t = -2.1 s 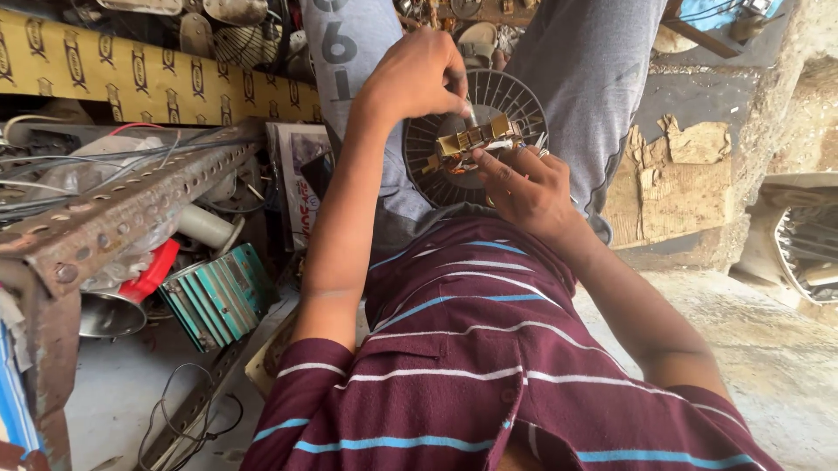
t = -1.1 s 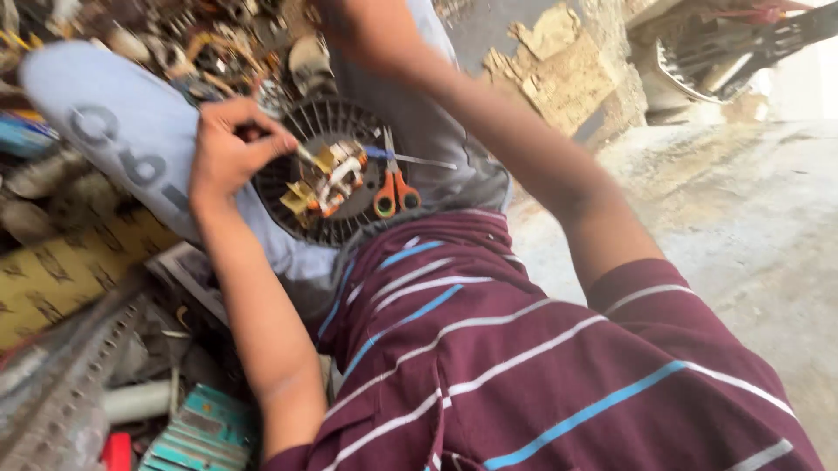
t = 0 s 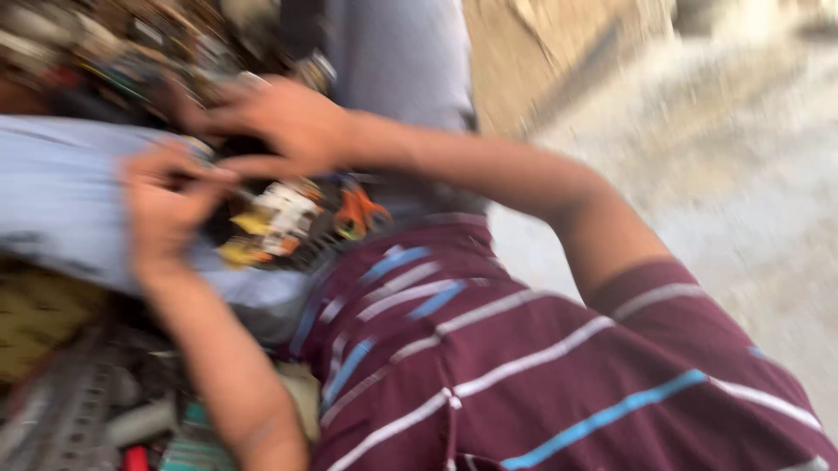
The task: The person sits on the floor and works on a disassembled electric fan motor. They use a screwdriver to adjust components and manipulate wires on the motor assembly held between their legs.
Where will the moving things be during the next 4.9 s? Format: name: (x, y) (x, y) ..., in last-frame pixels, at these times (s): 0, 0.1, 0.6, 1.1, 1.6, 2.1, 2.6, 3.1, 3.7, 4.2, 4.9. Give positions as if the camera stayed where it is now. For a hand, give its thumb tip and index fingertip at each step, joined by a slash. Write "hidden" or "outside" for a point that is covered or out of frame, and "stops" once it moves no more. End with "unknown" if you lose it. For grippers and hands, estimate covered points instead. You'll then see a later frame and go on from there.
fan motor assembly with round black grille: (278, 220) (281, 224) (278, 189) (307, 174) (304, 163) (304, 163) (277, 186) (276, 185) (277, 202) (271, 202) (267, 215)
left hand: (237, 181)/(218, 188) (240, 183)/(228, 188) (233, 165)/(222, 166) (256, 134)/(242, 130) (251, 128)/(236, 126) (204, 145)/(185, 152) (311, 275)/(310, 263) (216, 202)/(194, 208) (323, 274)/(315, 276) (207, 187)/(187, 193) (128, 114)/(110, 135)
right hand: (236, 182)/(212, 133) (232, 184)/(197, 124) (226, 162)/(196, 138) (250, 121)/(232, 106) (222, 108)/(215, 91) (248, 147)/(240, 130) (256, 167)/(235, 171) (309, 246)/(272, 237) (266, 156)/(251, 157) (310, 251)/(277, 240) (212, 165)/(202, 135)

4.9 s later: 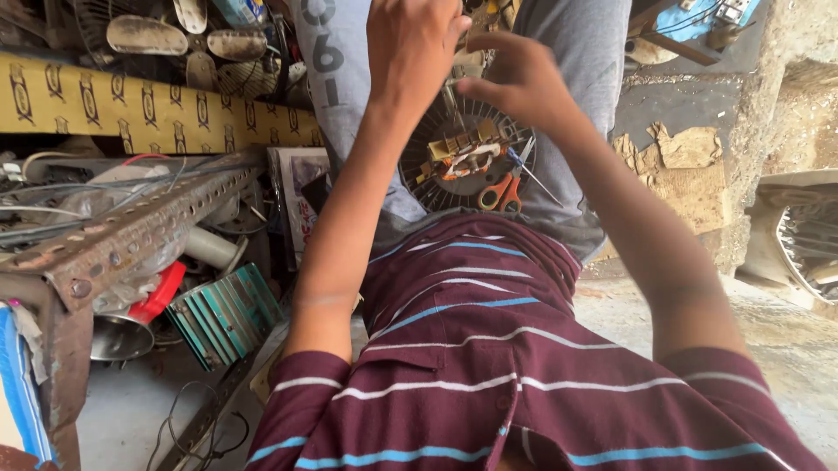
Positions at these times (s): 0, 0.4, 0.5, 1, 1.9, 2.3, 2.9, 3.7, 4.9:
left hand: (467, 22)/(449, 23) (472, 240)/(471, 225) (458, 211)/(451, 208) (485, 43)/(466, 38) (485, 36)/(466, 30) (475, 249)/(459, 228) (485, 50)/(478, 50) (464, 77)/(449, 54) (443, 140)/(426, 136)
right hand: (468, 90)/(475, 71) (488, 141)/(481, 132) (482, 174)/(473, 158) (473, 95)/(486, 83) (480, 101)/(492, 81) (495, 127)/(493, 123) (473, 93)/(476, 75) (470, 176)/(467, 153) (482, 198)/(476, 170)

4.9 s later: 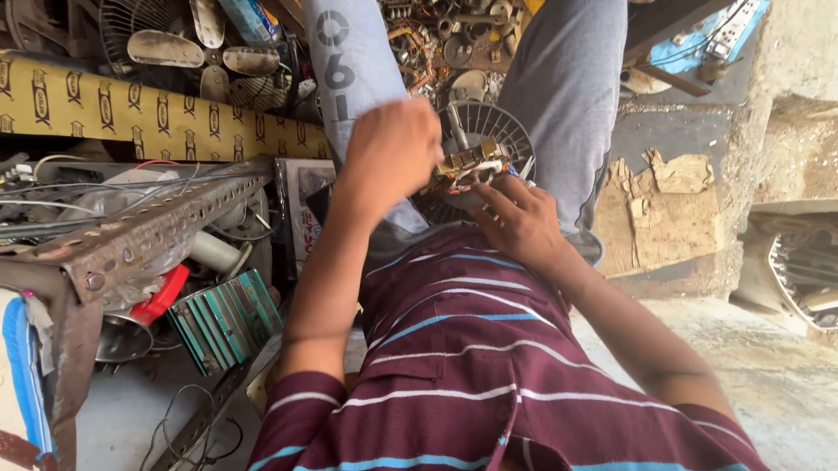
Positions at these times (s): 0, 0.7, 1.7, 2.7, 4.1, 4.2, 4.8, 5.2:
fan motor assembly with round black grille: (473, 162) (469, 154) (473, 162) (467, 159) (445, 164) (445, 166) (447, 159) (453, 160)
left hand: (442, 152)/(426, 148) (445, 127)/(436, 119) (452, 195)/(438, 191) (467, 242)/(459, 231) (451, 88)/(440, 77) (452, 86)/(441, 74) (459, 79)/(449, 68) (457, 78)/(446, 67)
right hand: (478, 209)/(472, 182) (472, 186)/(465, 166) (481, 199)/(469, 172) (494, 158)/(489, 146) (456, 190)/(452, 172) (458, 185)/(456, 166) (457, 171)/(461, 157) (475, 206)/(497, 167)

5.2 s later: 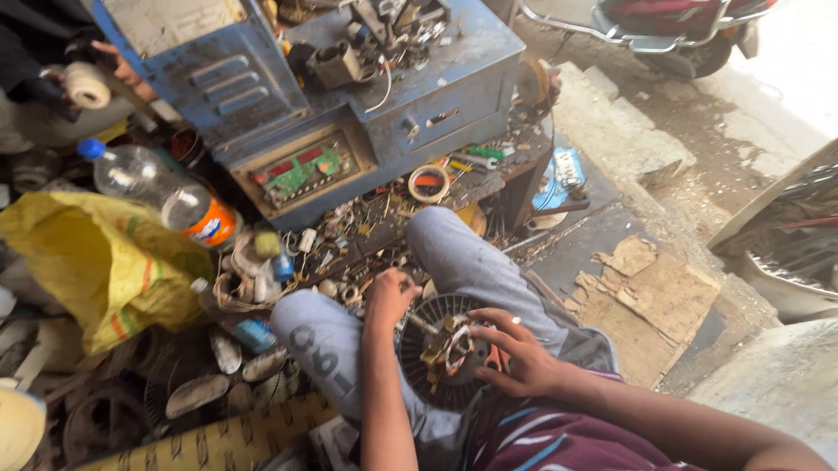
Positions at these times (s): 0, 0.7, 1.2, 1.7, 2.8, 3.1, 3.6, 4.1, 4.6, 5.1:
left hand: (420, 291)/(410, 289) (422, 296)/(413, 295) (420, 292)/(411, 294) (418, 296)/(413, 295) (445, 289)/(442, 301) (451, 286)/(451, 300) (453, 287)/(456, 299) (446, 290)/(447, 299) (430, 284)/(429, 285) (436, 305)/(439, 299)
right hand: (485, 365)/(478, 326) (585, 288)/(562, 236) (589, 243)/(591, 205) (515, 359)/(517, 305) (517, 362)/(508, 316) (517, 354)/(513, 308) (501, 361)/(490, 326) (499, 363)/(485, 331) (505, 353)/(495, 334) (473, 296)/(470, 293)

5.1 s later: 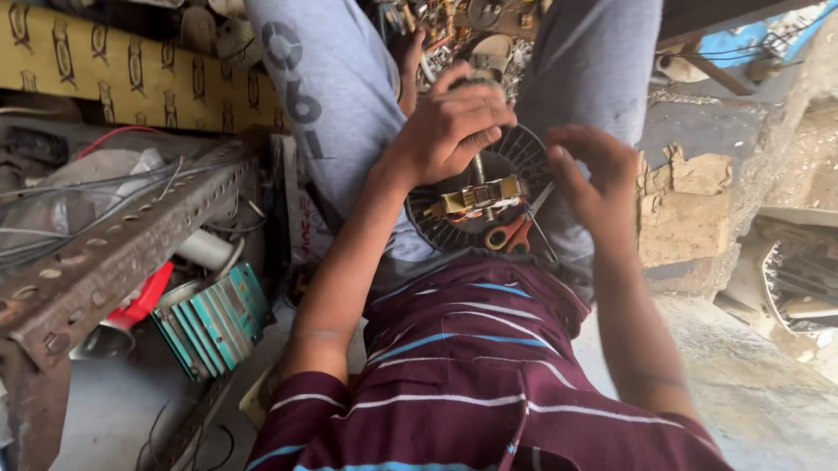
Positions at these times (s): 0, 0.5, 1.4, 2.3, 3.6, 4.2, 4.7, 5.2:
fan motor assembly with round black grille: (479, 196) (482, 195) (484, 203) (482, 196) (487, 199) (494, 200) (522, 203) (491, 203)
left hand: (504, 130)/(513, 122) (472, 165)/(463, 155) (500, 289)/(487, 296) (458, 154)/(445, 148) (531, 94)/(514, 93) (463, 192)/(448, 190) (513, 222)/(497, 220) (475, 128)/(465, 122)
right hand: (554, 151)/(553, 143) (479, 145)/(487, 162) (514, 176)/(503, 171) (488, 249)/(492, 223) (501, 140)/(513, 117) (493, 242)/(494, 219) (508, 165)/(507, 158) (497, 238)/(507, 223)

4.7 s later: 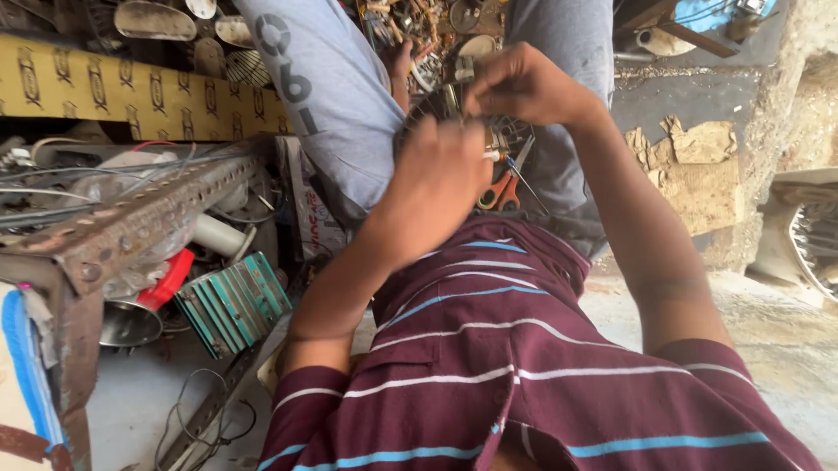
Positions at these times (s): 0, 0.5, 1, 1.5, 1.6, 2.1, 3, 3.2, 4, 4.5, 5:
fan motor assembly with round black grille: (490, 141) (463, 147) (463, 153) (463, 153) (463, 153) (462, 153) (463, 151) (465, 156) (469, 144) (462, 146) (458, 155)
left hand: (485, 161)/(470, 161) (442, 85)/(432, 80) (470, 233)/(454, 227) (472, 37)/(454, 36) (484, 47)/(467, 49) (435, 143)/(418, 138) (431, 100)/(422, 93) (486, 27)/(479, 30) (435, 200)/(433, 191) (471, 36)/(453, 29) (473, 32)/(452, 28)
right hand: (477, 115)/(475, 108) (477, 187)/(482, 168) (488, 131)/(488, 121) (477, 126)/(494, 109) (468, 100)/(475, 79) (472, 203)/(466, 175) (475, 199)/(471, 176) (474, 101)/(481, 85) (474, 191)/(468, 168) (504, 133)/(514, 120) (496, 92)/(473, 96)

